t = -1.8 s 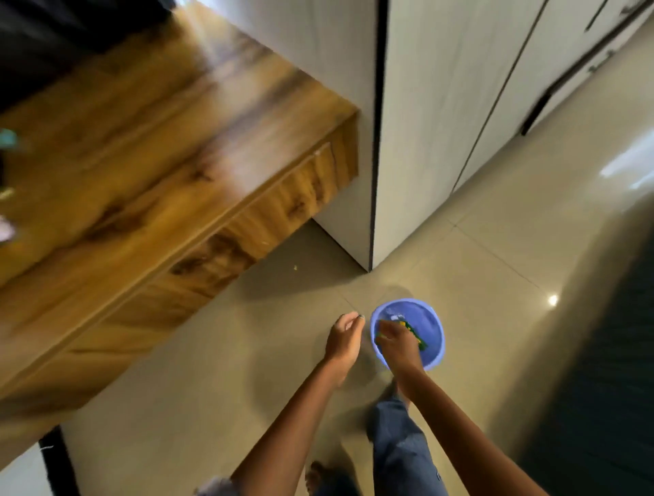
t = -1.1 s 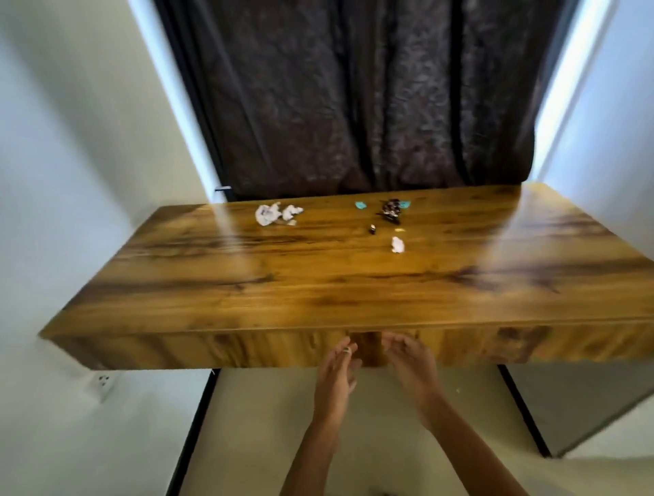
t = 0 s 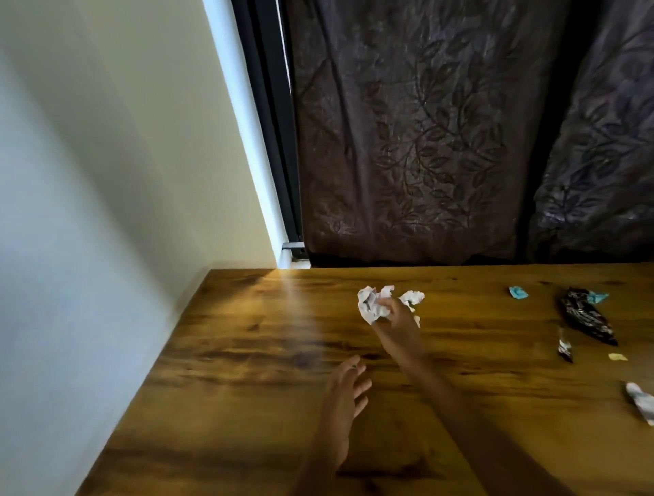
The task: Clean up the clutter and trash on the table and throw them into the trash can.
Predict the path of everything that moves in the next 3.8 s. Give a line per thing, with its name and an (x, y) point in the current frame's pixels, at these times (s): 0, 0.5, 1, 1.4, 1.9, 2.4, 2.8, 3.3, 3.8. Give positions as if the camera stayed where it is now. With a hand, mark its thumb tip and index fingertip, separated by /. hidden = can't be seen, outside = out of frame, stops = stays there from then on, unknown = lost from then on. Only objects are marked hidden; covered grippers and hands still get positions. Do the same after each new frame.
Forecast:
large crumpled white paper: (373, 304) (361, 331) (354, 352) (361, 352) (377, 376) (414, 387) (546, 431) outside outside
small crumpled white paper: (412, 299) (412, 299) (409, 301) (415, 337) (393, 361) hidden hidden hidden hidden
white paper wad: (642, 402) (642, 402) (642, 402) (642, 402) (642, 402) (631, 396) (626, 447) outside hidden
left hand: (357, 367)/(362, 360) (353, 322)/(356, 317) (340, 319)/(352, 320) (344, 328)/(358, 323) (385, 355)/(386, 344) (425, 369)/(423, 357) (577, 417)/(567, 402) outside unknown
right hand: (372, 319)/(377, 298) (353, 322)/(347, 307) (397, 287)/(397, 274) (400, 334)/(404, 321) (414, 361)/(406, 345) (605, 414)/(617, 396) (611, 473)/(609, 446) outside outside

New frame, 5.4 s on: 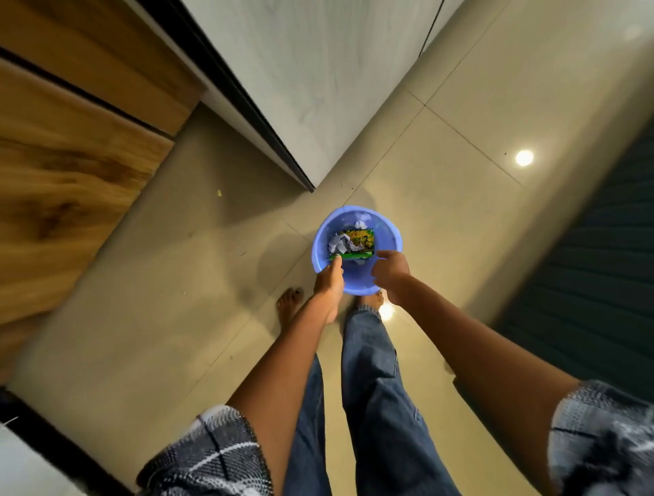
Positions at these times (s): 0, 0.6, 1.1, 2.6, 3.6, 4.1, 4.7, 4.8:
left hand: (339, 258)/(344, 268) (42, 313)/(49, 278) unknown
right hand: (377, 268)/(373, 256) (146, 309)/(113, 263) outside outside outside outside outside unknown

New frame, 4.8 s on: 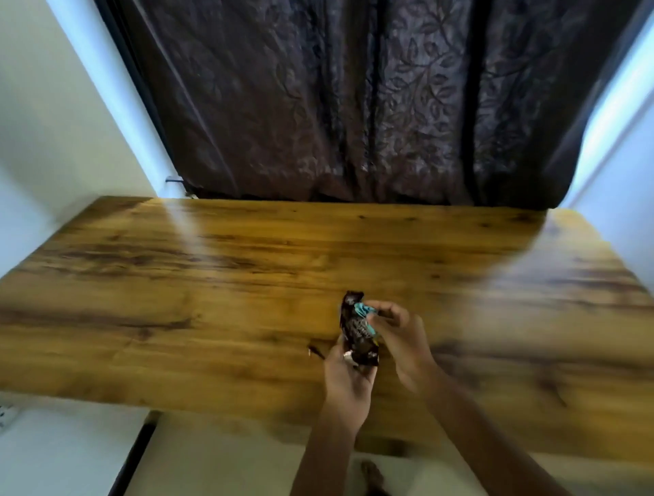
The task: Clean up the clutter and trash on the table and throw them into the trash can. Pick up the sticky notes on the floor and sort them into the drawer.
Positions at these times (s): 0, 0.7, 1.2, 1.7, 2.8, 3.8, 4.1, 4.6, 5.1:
dark brown snack wrapper: (358, 328) (510, 412) outside outside outside outside hidden hidden hidden
small dark wrapper scrap: (315, 352) (488, 452) hidden hidden hidden hidden hidden hidden hidden
teal candy wrapper: (368, 325) (548, 440) outside hidden hidden hidden hidden hidden hidden
teal candy wrapper: (363, 310) (539, 427) outside hidden hidden hidden hidden hidden hidden
left hand: (349, 339)/(362, 330) (524, 442)/(567, 442) outside outside outside outside outside outside outside
right hand: (369, 316)/(366, 305) (542, 462)/(532, 428) outside outside outside outside outside outside outside

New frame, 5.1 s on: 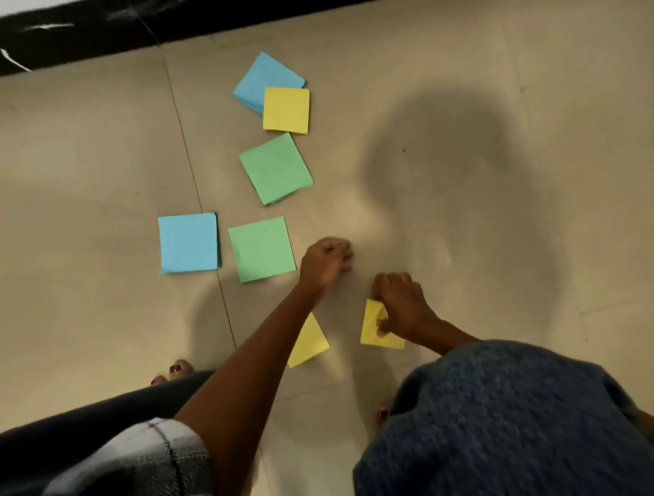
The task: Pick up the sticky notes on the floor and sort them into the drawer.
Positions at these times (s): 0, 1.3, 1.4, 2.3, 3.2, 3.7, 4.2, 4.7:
yellow sticky note pad with label: (382, 324) (233, 247) (232, 247) hidden hidden hidden hidden hidden
green sticky note pad: (276, 169) (276, 167) (278, 165) (233, 236) (178, 263) (192, 244) (198, 232) hidden
green sticky note pad: (262, 250) (262, 250) (262, 250) (262, 250) (212, 250) (230, 251) (236, 238) (164, 269)
yellow sticky note pad: (286, 109) (286, 109) (286, 109) (286, 109) (286, 109) (284, 106) (232, 176) (194, 271)
blue sticky note pad: (189, 243) (189, 243) (189, 243) (189, 243) (189, 243) (189, 243) (189, 243) (194, 229)
left hand: (343, 248)/(350, 248) (215, 239)/(226, 237) (217, 239)/(227, 237) (225, 237)/(225, 234) (183, 251)/(208, 243) (217, 243)/(219, 236) (213, 228)/(224, 224) (174, 267)/(179, 268)
right hand: (379, 330)/(378, 289) (284, 191)/(304, 157) (285, 192)/(307, 156) (255, 226)/(261, 214) (223, 243)/(224, 233) (281, 133)/(293, 98) (257, 175)/(235, 157) (207, 233)/(195, 209)

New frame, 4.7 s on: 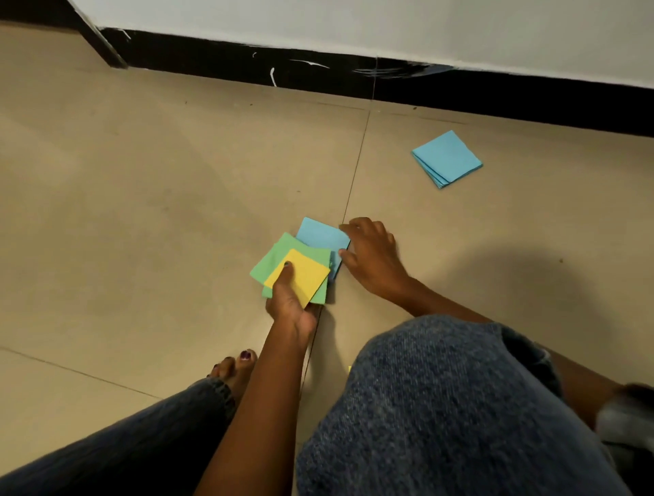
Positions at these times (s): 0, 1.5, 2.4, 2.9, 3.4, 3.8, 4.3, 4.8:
green sticky note pad: (286, 261) (365, 298) (360, 300) (366, 306) (376, 283) (394, 246) hidden hidden
yellow sticky note pad: (299, 277) (347, 301) (336, 293) hidden hidden hidden hidden hidden
blue sticky note pad: (324, 241) (351, 261) hidden hidden hidden hidden hidden hidden
blue sticky note pad: (447, 159) (445, 156) (348, 258) (352, 266) (354, 268) (366, 152) hidden hidden
yellow sticky note pad: (360, 384) (360, 384) (360, 384) (376, 356) (391, 331) (456, 79) hidden hidden
left hand: (296, 263)/(293, 268) (356, 271)/(349, 262) (324, 245)/(354, 248) (359, 272)/(351, 266) (362, 277)/(353, 270) (389, 178)/(394, 168) unknown
right hand: (342, 248)/(341, 224) (435, 181)/(452, 167) (373, 293)/(363, 274) unknown

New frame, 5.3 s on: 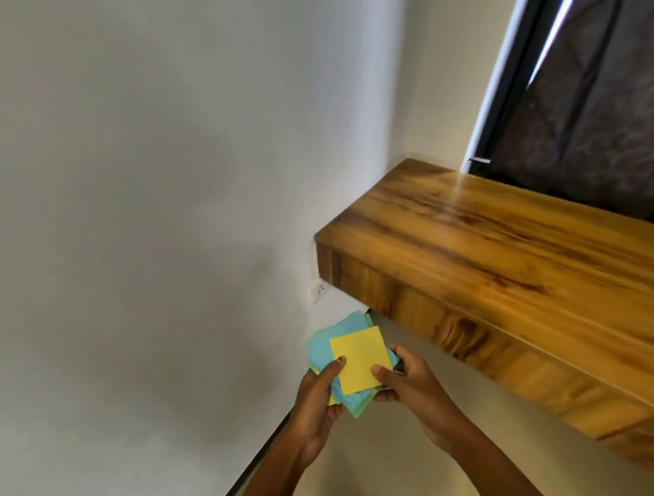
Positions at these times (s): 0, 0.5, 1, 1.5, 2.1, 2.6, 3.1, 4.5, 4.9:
green sticky note pad: (359, 409) (393, 275) (392, 239) stops
blue sticky note pad: (331, 350) (387, 244) (396, 220) (394, 218) (401, 216) stops
yellow sticky note pad: (361, 360) (406, 252) (408, 227) stops
wooden desk drawer: (470, 343) (470, 343) (470, 343) (470, 343) hidden hidden (435, 335) (409, 382) (392, 400)
left hand: (347, 362)/(350, 350) (387, 251)/(389, 242) (391, 220)/(386, 212) (390, 223)/(387, 208) (385, 215)/(387, 203) (367, 236)/(372, 226) (367, 246)/(370, 235) (358, 278)/(362, 246) (358, 276)/(362, 245)
right hand: (371, 369)/(368, 357) (410, 258)/(417, 254) (409, 231)/(425, 228) (407, 231)/(426, 223) (411, 222)/(418, 210) (355, 280)/(354, 282) (385, 315)/(394, 308) (344, 323)/(350, 341) (342, 336)/(343, 346)

